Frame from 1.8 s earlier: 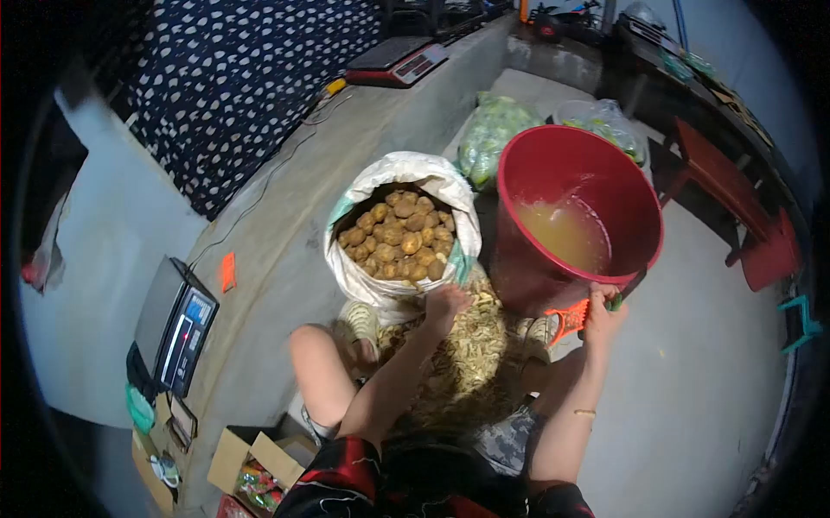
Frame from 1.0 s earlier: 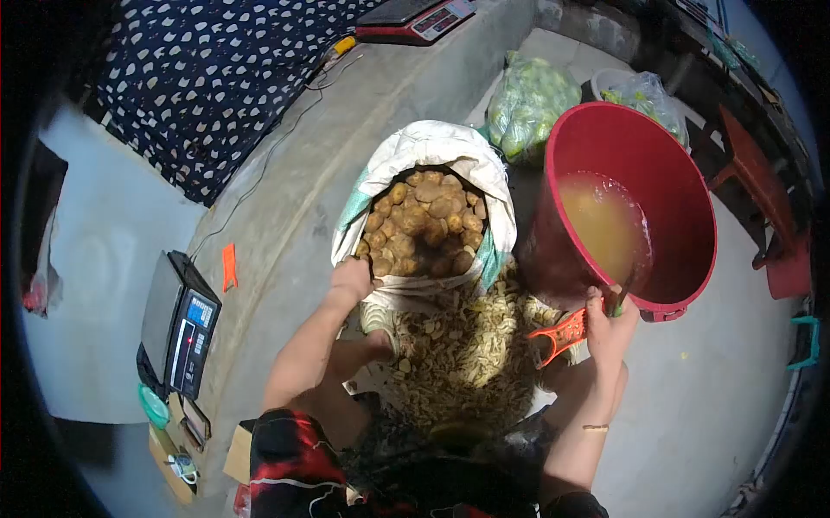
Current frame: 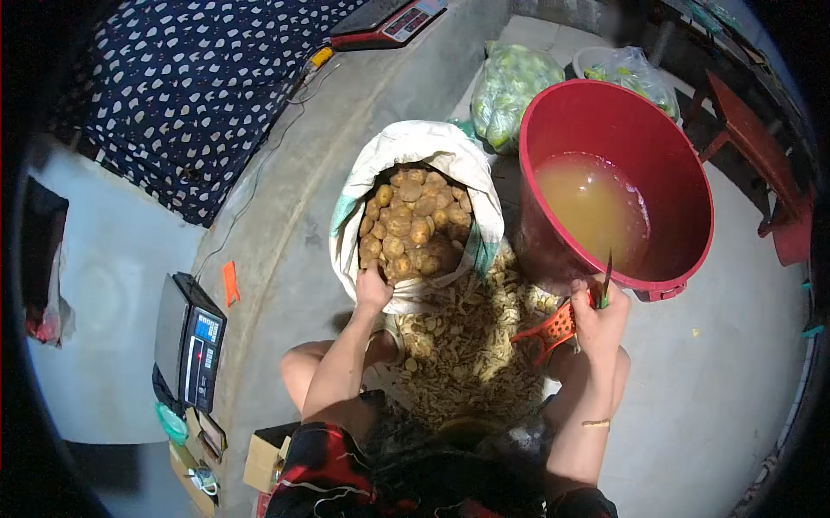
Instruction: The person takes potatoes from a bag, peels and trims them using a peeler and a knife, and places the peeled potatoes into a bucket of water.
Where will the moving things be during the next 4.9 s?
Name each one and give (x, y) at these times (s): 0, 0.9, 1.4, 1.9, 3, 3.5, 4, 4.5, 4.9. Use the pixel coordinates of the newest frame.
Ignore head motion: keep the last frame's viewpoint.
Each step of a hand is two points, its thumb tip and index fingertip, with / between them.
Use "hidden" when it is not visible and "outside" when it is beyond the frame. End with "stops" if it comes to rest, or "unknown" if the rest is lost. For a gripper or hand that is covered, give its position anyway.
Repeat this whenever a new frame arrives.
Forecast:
green-handled knife: (606, 285) (610, 297) (605, 291) (586, 302) (457, 333) (456, 344) (432, 353) (440, 344) (449, 330)
orange peeler: (550, 332) (554, 344) (550, 340) (538, 347) (458, 380) (452, 396) (436, 400) (438, 395) (443, 389)
potato: hidden hidden (392, 272) (381, 268) (418, 342) (413, 351) (399, 347) (395, 346) (391, 355)
left hand: (386, 279)/(373, 257) (394, 278)/(376, 265) (402, 287)/(393, 263) (372, 267)/(381, 248) (418, 366)/(411, 322) (412, 377)/(409, 325) (381, 353)/(402, 330) (379, 377)/(402, 320) (373, 384)/(396, 328)
right hand: (580, 281)/(588, 295) (586, 294)/(592, 309) (580, 290)/(585, 300) (567, 297)/(574, 307) (454, 349)/(475, 340) (451, 365)/(464, 363) (439, 369)/(451, 360) (451, 363)/(450, 353) (446, 350)/(461, 348)

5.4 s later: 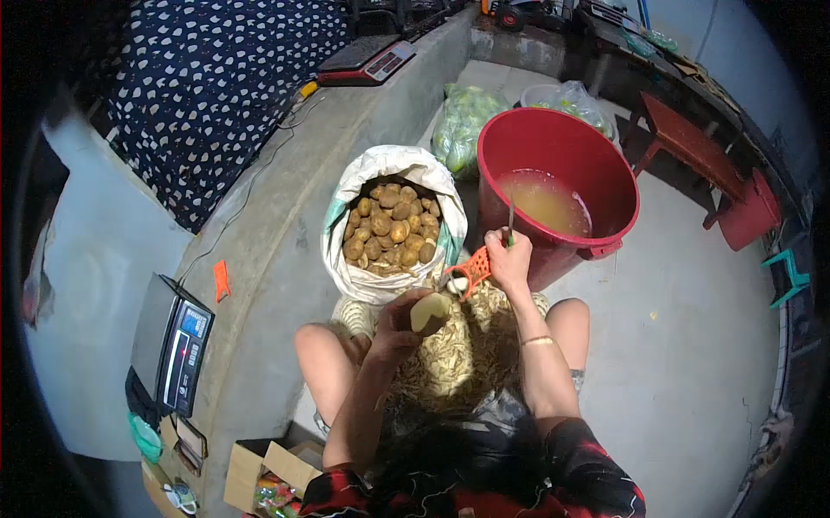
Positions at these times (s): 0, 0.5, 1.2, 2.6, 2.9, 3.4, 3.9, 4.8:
green-handled knife: (510, 228) (499, 238) (514, 232) (508, 231) (509, 231) (503, 233) (494, 241) (501, 237)
orange peeler: (472, 271) (465, 279) (474, 287) (472, 279) (472, 280) (468, 281) (458, 296) (466, 292)
left hand: (430, 340)/(430, 292) (438, 342)/(433, 297) (434, 330)/(429, 287) (440, 328)/(439, 295) (435, 323)/(438, 292) (438, 335)/(441, 293) stops
right hand: (491, 234)/(496, 245) (480, 238)/(486, 244) (486, 243)/(489, 248) (483, 241)/(487, 249) (484, 244)/(490, 252) (483, 245)/(489, 252) (472, 250)/(481, 257) (481, 248)/(486, 255)

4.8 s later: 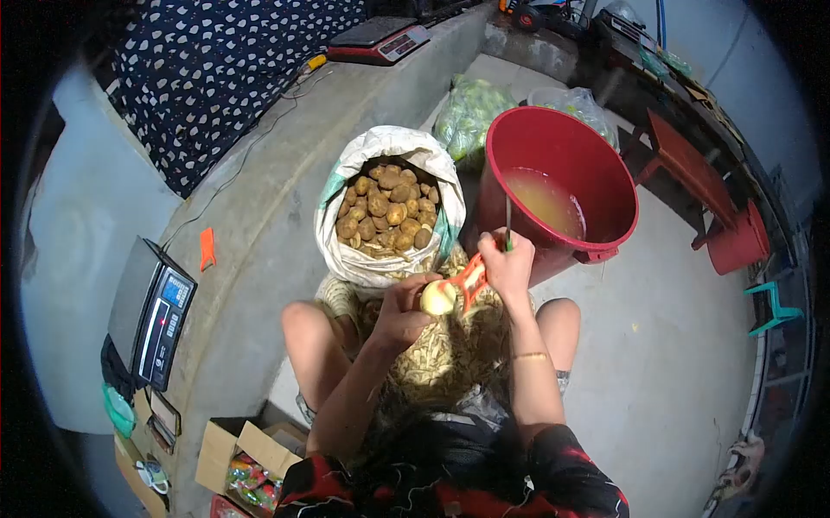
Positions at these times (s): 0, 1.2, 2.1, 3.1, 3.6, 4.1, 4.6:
green-handled knife: (508, 229) (519, 225) (507, 235) (499, 232) (521, 223) (514, 239) (458, 252)
orange peeler: (467, 281) (472, 273) (466, 276) (463, 279) (470, 269) (471, 275) (451, 299)
potato: (438, 298) (431, 298) (427, 299) (434, 298) (431, 296) (418, 291) (397, 290)
left hand: (438, 316)/(441, 283) (432, 304)/(437, 281) (427, 307)/(432, 285) (435, 308)/(436, 288) (426, 299)/(434, 284) (397, 275)/(420, 279) (382, 277)/(402, 284)
right hand: (487, 238)/(491, 245) (490, 236)/(491, 243) (484, 235)/(486, 246) (477, 243)/(484, 250) (490, 229)/(493, 243) (496, 232)/(500, 241) (458, 269)/(472, 262)

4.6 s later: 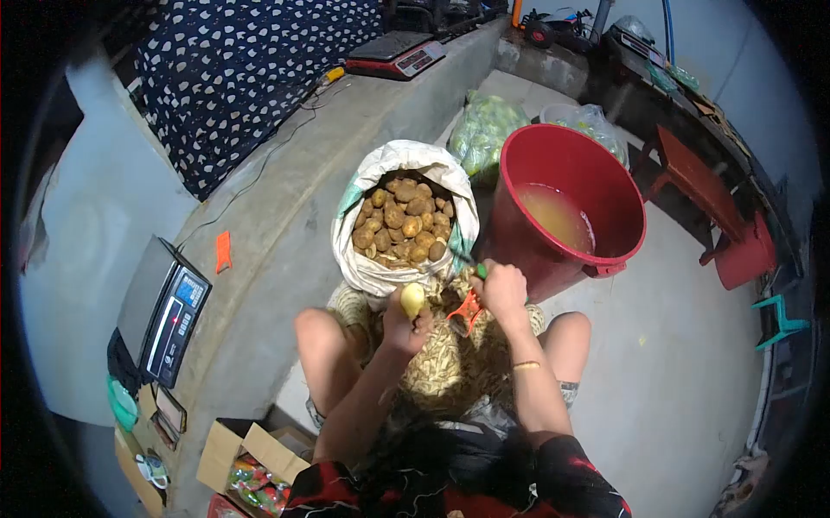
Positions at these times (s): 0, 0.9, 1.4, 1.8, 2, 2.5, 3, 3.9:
green-handled knife: (472, 264) (527, 277) (512, 278) (487, 270) (483, 276) (481, 283) (489, 273) (485, 268)
orange peeler: (464, 310) (504, 313) (500, 325) (485, 321) (483, 325) (478, 323) (465, 290) (448, 296)
potato: (412, 299) (522, 191) hidden hidden hidden hidden hidden hidden
potato: hidden hidden hidden (366, 236) (367, 235) (364, 235) (397, 248) (419, 289)
left hand: (399, 286)/(418, 293) (490, 205)/(508, 212) (408, 278)/(396, 256) (395, 283)/(391, 265) (385, 249)/(382, 235) (389, 242)/(378, 229) (389, 232)/(402, 226) (404, 272)/(422, 276)
right hand: (472, 280)/(486, 274) (519, 291)/(533, 286) (508, 292)/(523, 291) (492, 285)/(507, 287) (487, 290)/(501, 290) (482, 299)/(496, 297) (471, 291)/(485, 269) (448, 295)/(467, 272)

